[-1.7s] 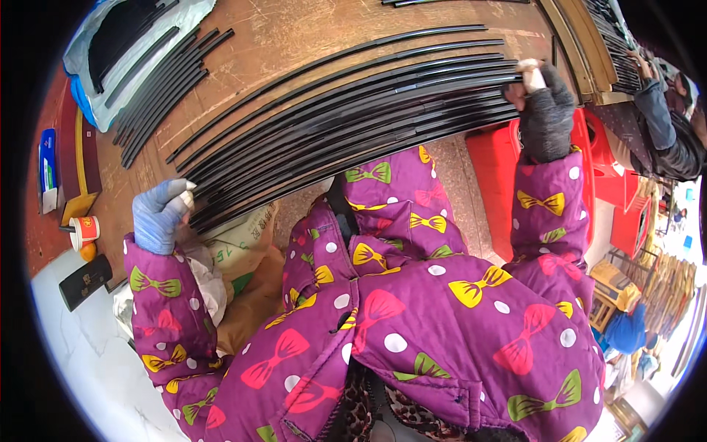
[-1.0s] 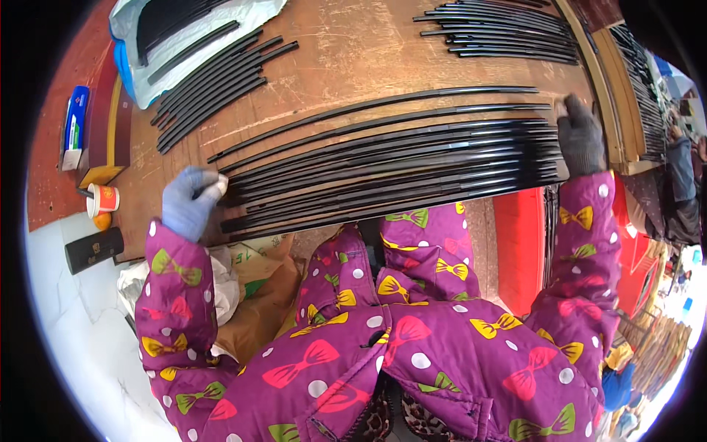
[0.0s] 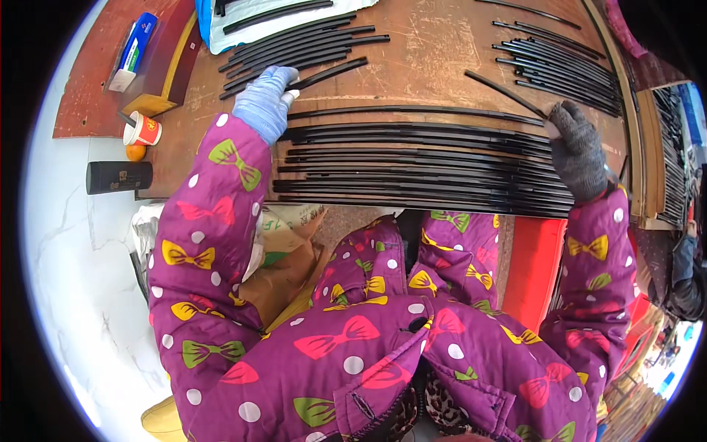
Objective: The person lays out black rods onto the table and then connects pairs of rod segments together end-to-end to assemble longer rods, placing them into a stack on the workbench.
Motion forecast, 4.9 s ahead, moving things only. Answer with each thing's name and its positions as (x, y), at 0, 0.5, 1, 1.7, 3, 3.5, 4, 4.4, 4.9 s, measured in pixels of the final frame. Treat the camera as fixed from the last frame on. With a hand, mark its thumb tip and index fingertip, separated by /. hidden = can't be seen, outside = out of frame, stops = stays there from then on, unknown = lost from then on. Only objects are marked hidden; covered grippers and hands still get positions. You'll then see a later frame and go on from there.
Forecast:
black tube segment: (315, 78) (363, 115) (368, 128) (402, 156) (409, 180) (387, 162) (368, 160) (361, 160) (359, 141)
glossy black rod segment: (519, 99) (498, 129) (500, 141) (495, 151) (496, 179) (526, 170) (504, 171) (526, 175) (536, 164)
left hand: (292, 92)/(293, 75) (331, 129)/(336, 114) (337, 138)/(342, 117) (361, 163)/(374, 150) (389, 187)/(405, 171) (330, 172)/(336, 158) (310, 163)/(314, 153) (274, 161)/(280, 157) (253, 148)/(260, 143)
right hand: (557, 131)/(549, 109) (536, 158)/(530, 140) (538, 168)/(532, 150) (458, 173)/(452, 152) (478, 196)/(477, 194) (571, 185)/(559, 181) (569, 179)/(557, 177) (607, 186)/(599, 183) (620, 186)/(602, 177)

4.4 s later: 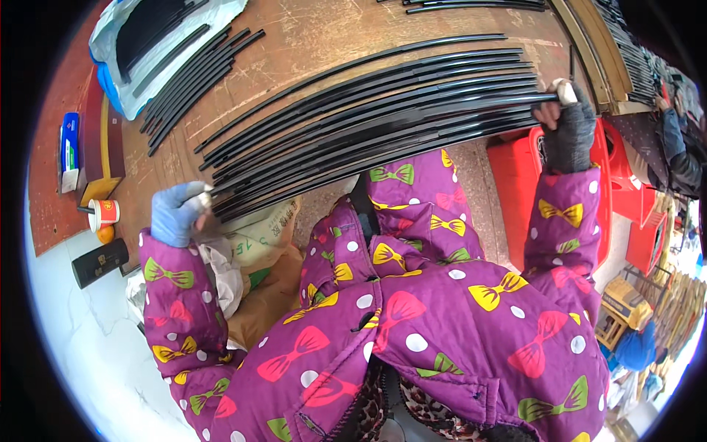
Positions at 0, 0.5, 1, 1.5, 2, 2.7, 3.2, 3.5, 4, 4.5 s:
black tube segment: (282, 159) (282, 139) (259, 145) (269, 128) hidden hidden hidden hidden hidden hidden
glossy black rod segment: (470, 105) (480, 90) (469, 83) (464, 76) hidden hidden hidden hidden hidden hidden
left hand: (202, 196)/(208, 190) (186, 191)/(192, 183) (181, 186)/(191, 184) (207, 168)/(203, 160) (195, 171)/(192, 170) (199, 156)/(195, 154) (201, 146)/(198, 144) (199, 140)/(197, 137) (194, 146)/(192, 143) (188, 151)/(184, 148)
right hand: (566, 86)/(555, 85) (583, 83)/(557, 78) (559, 78)/(547, 69) (567, 78)/(557, 72) (570, 84)/(564, 79) (563, 72)/(560, 72) (553, 68)/(558, 69) (556, 69)/(553, 70) (556, 82)/(551, 84) (546, 71)/(545, 72)

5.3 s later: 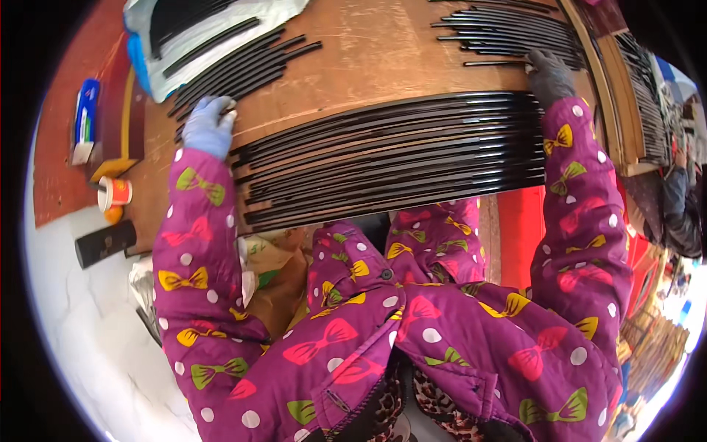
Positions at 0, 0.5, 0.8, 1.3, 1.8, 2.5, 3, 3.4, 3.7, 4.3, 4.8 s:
black tube segment: (230, 97) (244, 93) (280, 111) (305, 127) (324, 134) (283, 170) (320, 160) (323, 162) (314, 159) (321, 163) (325, 162)
glossy black rod segment: (514, 63) (501, 45) (435, 72) (439, 103) (452, 111) (465, 150) (466, 138) (465, 136) (460, 134) (458, 137) (468, 134)
left hand: (232, 114)/(228, 102) (233, 107)/(229, 93) (258, 126)/(261, 113) (290, 142)/(291, 129) (306, 151)/(307, 134) (339, 172)/(346, 157) (290, 177)/(293, 163) (274, 183)/(275, 175) (267, 180)/(265, 168) stops
right hand: (534, 66)/(530, 52) (539, 73)/(522, 49) (490, 97)/(483, 82) (496, 121)/(486, 108) (485, 104)/(476, 83) (447, 157)/(438, 145) (509, 136)/(494, 130) (522, 127)/(506, 125) (516, 133)/(509, 124) (522, 129)/(515, 124) (508, 130)/(502, 127)

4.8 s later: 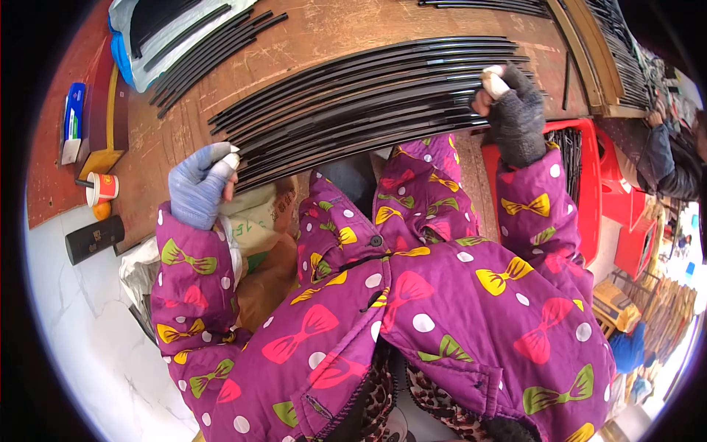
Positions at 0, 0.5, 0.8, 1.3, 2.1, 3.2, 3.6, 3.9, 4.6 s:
black tube segment: (293, 129) (279, 92) (268, 74) (257, 89) hidden hidden hidden hidden hidden
glossy black rod segment: (447, 88) (488, 50) (453, 26) (445, 42) hidden hidden hidden hidden hidden
black tube segment: hidden hidden hidden (180, 73) (249, 80) (271, 110) (272, 115) (260, 123) (285, 119)
glossy black rod segment: hidden hidden hidden (526, 6) (423, 43) (437, 63) (441, 65) (433, 77) (438, 77)
left hand: (230, 159)/(232, 150) (179, 155)/(182, 145) (190, 123)/(190, 117) (171, 109)/(168, 102) (228, 102)/(224, 84) (257, 126)/(259, 107) (252, 132)/(258, 112) (268, 126)/(270, 109) (243, 136)/(246, 125)
right hand: (490, 78)/(483, 76) (578, 56)/(569, 46) (528, 18)/(529, 18) (531, 11)/outside (435, 49)/(428, 31) (512, 23)/outside (526, 53)/(511, 43) (468, 68)/(449, 63) (510, 64)/(489, 58)

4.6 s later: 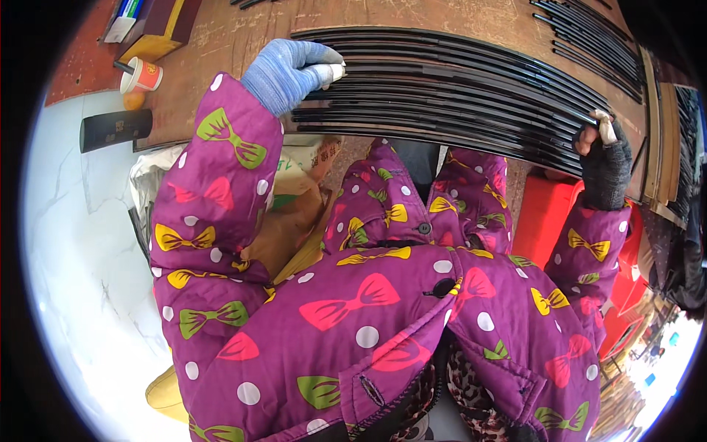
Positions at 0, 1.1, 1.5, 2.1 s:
black tube segment: (387, 72) (396, 88) (374, 67) hidden
glossy black rod segment: (541, 103) (561, 132) (539, 103) hidden
black tube segment: hidden outside outside (377, 6)
glossy black rod segment: hidden (601, 72) (614, 77) (562, 52)
left hand: (337, 70)/(342, 60) (282, 88)/(288, 83) (293, 13)/(291, 5) (321, 27)/(323, 11)
right hand: (609, 127)/(594, 111) (629, 162)/(626, 152) (621, 96)/(624, 80) (585, 73)/(585, 57)

